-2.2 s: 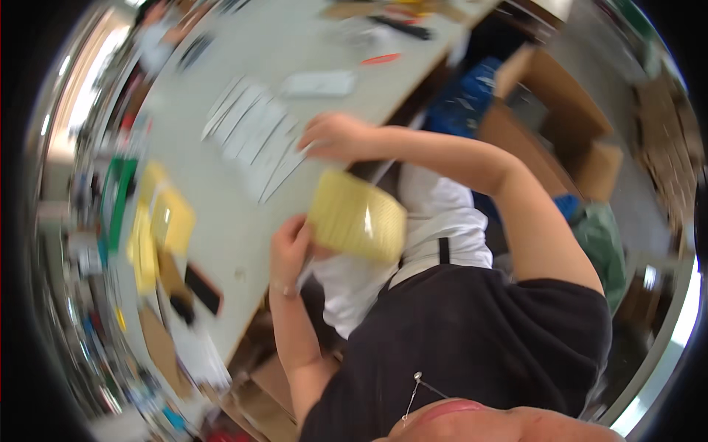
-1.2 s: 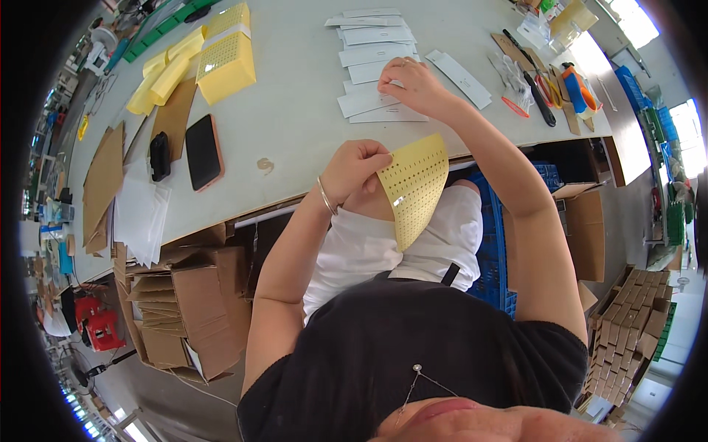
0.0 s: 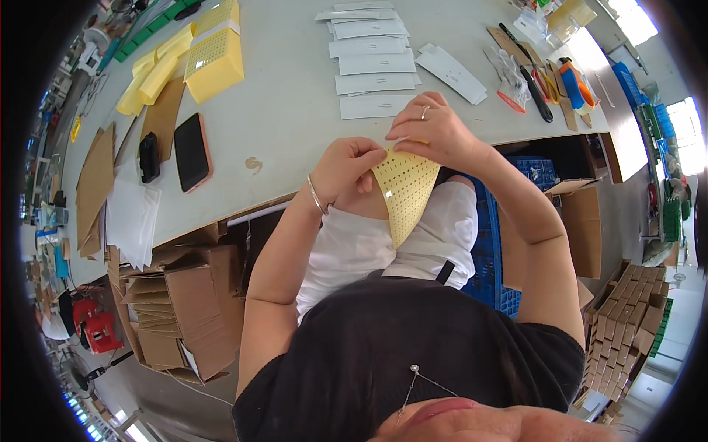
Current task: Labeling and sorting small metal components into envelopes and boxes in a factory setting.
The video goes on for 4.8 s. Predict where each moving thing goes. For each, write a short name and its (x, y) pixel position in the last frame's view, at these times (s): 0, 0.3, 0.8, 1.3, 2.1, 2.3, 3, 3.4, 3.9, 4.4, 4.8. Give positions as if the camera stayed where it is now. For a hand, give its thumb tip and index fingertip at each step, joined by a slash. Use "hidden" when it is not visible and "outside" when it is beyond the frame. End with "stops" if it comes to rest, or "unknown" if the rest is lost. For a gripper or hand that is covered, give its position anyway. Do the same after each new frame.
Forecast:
yellow sticker sheet: (405, 190) (405, 193) (409, 182) (417, 194) (407, 190) (412, 174) (415, 175) (416, 173) (411, 182) (420, 169) (421, 171)
small white envelope: (376, 106) (376, 106) (376, 106) (390, 110) (460, 81) (460, 81) (460, 81) hidden hidden hidden hidden
small white envelope: (376, 83) (376, 83) (376, 83) (376, 83) (376, 83) (376, 83) (378, 89) (421, 71) (457, 76) stops
left hand: (383, 153)/(385, 160) (382, 149)/(384, 159) (385, 153)/(385, 164) (389, 157)/(385, 168) (382, 151)/(384, 162) (382, 150)/(384, 160) (385, 153)/(384, 165) (386, 156)/(386, 166) (385, 152)/(385, 161) (385, 138)/(388, 150) (390, 143)/(389, 157)
right hand: (404, 146)/(399, 137) (399, 153)/(399, 146) (385, 103)/(384, 94) (411, 119)/(406, 94) (398, 153)/(399, 148) (395, 94)/(397, 94) (397, 105)/(395, 90) (436, 91)/(441, 74) (401, 152)/(399, 144) (401, 93)/(402, 93) (398, 84)/(400, 75)

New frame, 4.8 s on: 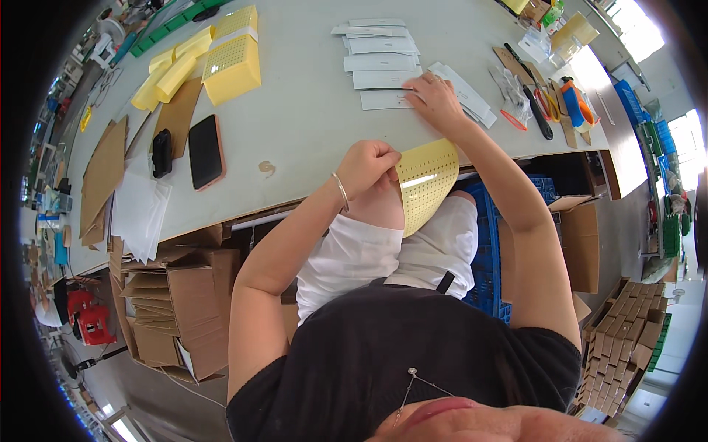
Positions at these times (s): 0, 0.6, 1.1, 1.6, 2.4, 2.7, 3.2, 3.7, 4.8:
yellow sticker sheet: (426, 183) (432, 185) (427, 168) (426, 168) (428, 167) (429, 171) (425, 159) (424, 160) (420, 163)
small white envelope: (392, 99) (433, 96) (463, 84) (463, 84) (463, 84) hidden hidden hidden hidden
small white envelope: (385, 80) (385, 80) (385, 80) (385, 80) (383, 81) (407, 75) (444, 76) (465, 78) (465, 78)
left hand: (397, 156)/(396, 169) (405, 136)/(399, 148) (393, 113)/(395, 126) (389, 106)/(394, 120) (394, 115)/(395, 129) (397, 116)/(398, 129) (388, 104)/(391, 115) (385, 106)/(386, 117) (380, 110)/(381, 123)
right hand: (407, 100)/(409, 91) (448, 116)/(451, 98) (417, 107)/(413, 97) (400, 114)/(402, 110) (403, 92)/(394, 72) (435, 80)/(430, 73) (453, 84)/(447, 73) unknown

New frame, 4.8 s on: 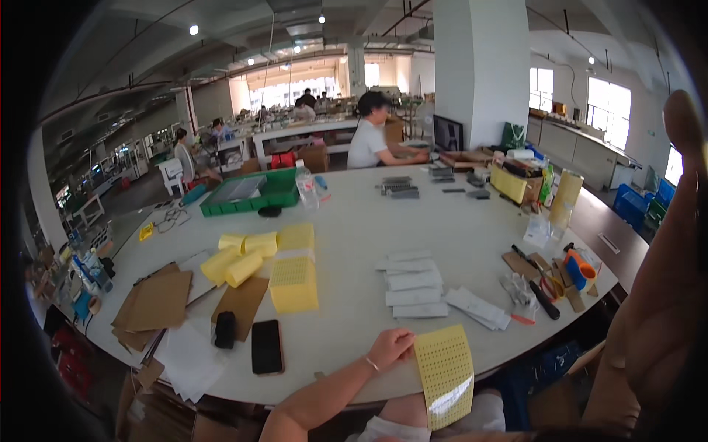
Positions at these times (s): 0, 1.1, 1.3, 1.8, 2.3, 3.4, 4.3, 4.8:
yellow sticker sheet: (445, 373) (445, 374) (445, 375) (441, 364) (440, 357) (424, 380) (410, 383) (407, 388)
left hand: (413, 335)/(413, 345) (413, 335)/(414, 345) (413, 335)/(412, 347) (404, 325)/(408, 333) (404, 325)/(405, 316) (407, 340)/(404, 334) (407, 332)/(401, 334) (409, 338)/(402, 341)
right hand: (625, 297)/(698, 204) (570, 308)/(637, 233) (560, 299)/(617, 220) (473, 303)/(477, 270) (449, 330)/(450, 303) (443, 338)/(442, 332) (456, 307)/(455, 300) (435, 326)/(441, 308)

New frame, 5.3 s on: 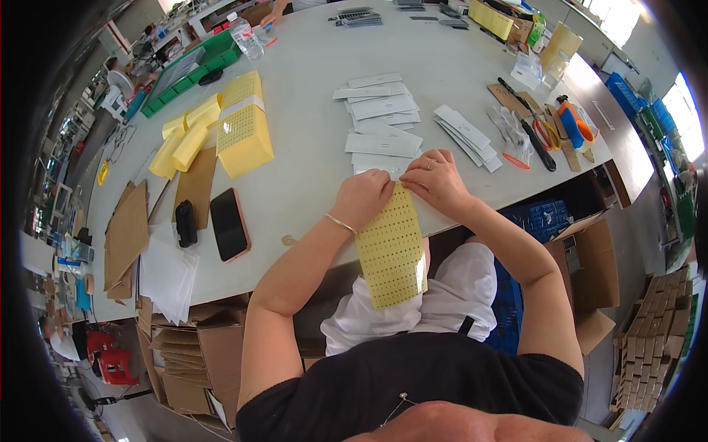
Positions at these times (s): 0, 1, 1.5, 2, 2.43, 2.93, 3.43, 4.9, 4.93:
yellow sticker sheet: (391, 245) (390, 251) (394, 251) (394, 250) (400, 244) (400, 242) (401, 242) stops
small white envelope: (382, 164) (380, 163) (456, 125) (461, 131) (461, 131) (461, 131) hidden hidden hidden
small white envelope: (383, 144) (383, 144) (383, 144) (383, 144) (383, 144) (376, 141) (450, 133) hidden hidden
small white envelope: hidden hidden hidden hidden hidden hidden (388, 135) (438, 132) (435, 132)
right hand: (409, 185)/(407, 177) (401, 177)/(389, 149) (461, 144)/(465, 127) (404, 190)/(403, 186) (387, 141)/(389, 141) (396, 154)/(393, 128) (413, 174)/(410, 163) (436, 145)/(437, 131) (432, 150)/(431, 138)

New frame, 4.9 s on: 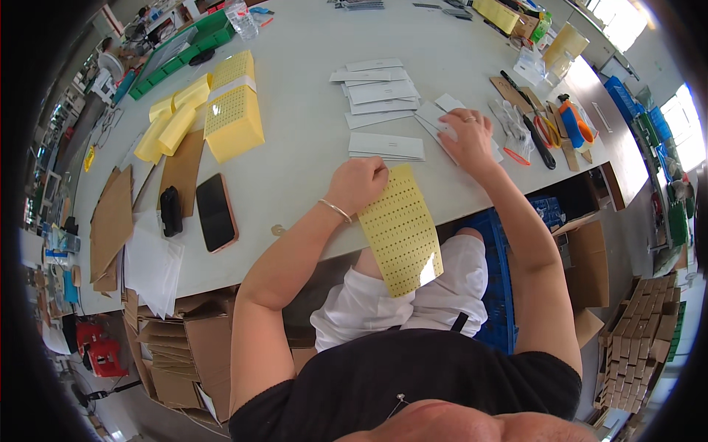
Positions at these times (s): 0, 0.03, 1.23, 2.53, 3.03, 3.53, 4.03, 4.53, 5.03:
small white envelope: (386, 145) (386, 145) (385, 143) (448, 128) hidden hidden hidden hidden hidden
small white envelope: hidden hidden hidden (378, 145) (444, 128) (444, 128) (444, 128) hidden hidden
small white envelope: hidden hidden hidden hidden (383, 149) (383, 149) (380, 146) (439, 127) (463, 108)
left hand: (383, 171)/(380, 175) (383, 172)/(380, 176) (386, 177)/(382, 179) (390, 181)/(384, 181) (387, 180)/(383, 182) (385, 176)/(381, 179) (388, 182)/(384, 184) (391, 187)/(387, 187) (392, 187)/(388, 188)
right hand: (437, 134)/(439, 120) (432, 140)/(432, 127) (407, 155)/(402, 126) (398, 156)/(389, 123) (426, 160)/(424, 146) (400, 169)/(400, 165) (396, 153)/(389, 125) (440, 153)/(443, 122) (465, 131)/(459, 110)

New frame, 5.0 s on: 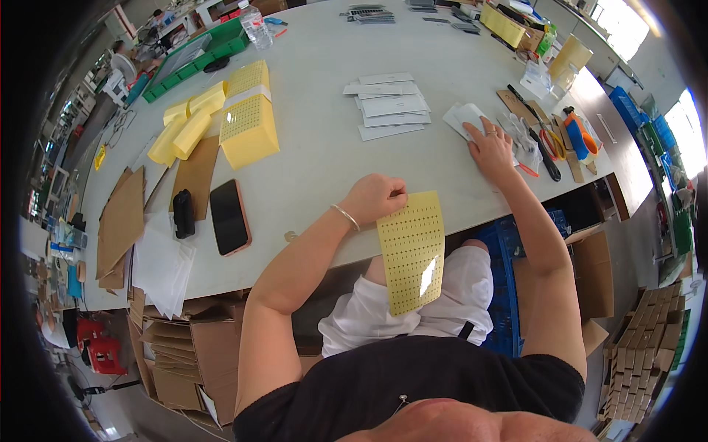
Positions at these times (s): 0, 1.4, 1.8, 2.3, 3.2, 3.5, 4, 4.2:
yellow sticker sheet: (413, 251) (414, 250) (419, 250) (428, 263) (427, 281) (422, 278) (424, 287) (426, 276)
pile of white envelopes: (391, 105) (394, 107) (394, 118) (393, 146) (394, 157) (401, 166) stops
small white envelope: hidden hidden hidden hidden (394, 196) (405, 206) stops
left hand: (403, 198)/(398, 199) (406, 195)/(399, 196) (414, 197)/(407, 196) (428, 208)/(427, 205) (421, 240)/(418, 236) (409, 247)/(403, 244) stops
right hand: (473, 144)/(468, 124) (390, 88)/(395, 70) (385, 103)/(389, 86) (387, 133)/(391, 108) (411, 172)/(408, 149) (436, 210)/(430, 192) (425, 250)/(423, 246) (421, 206)/(422, 204)

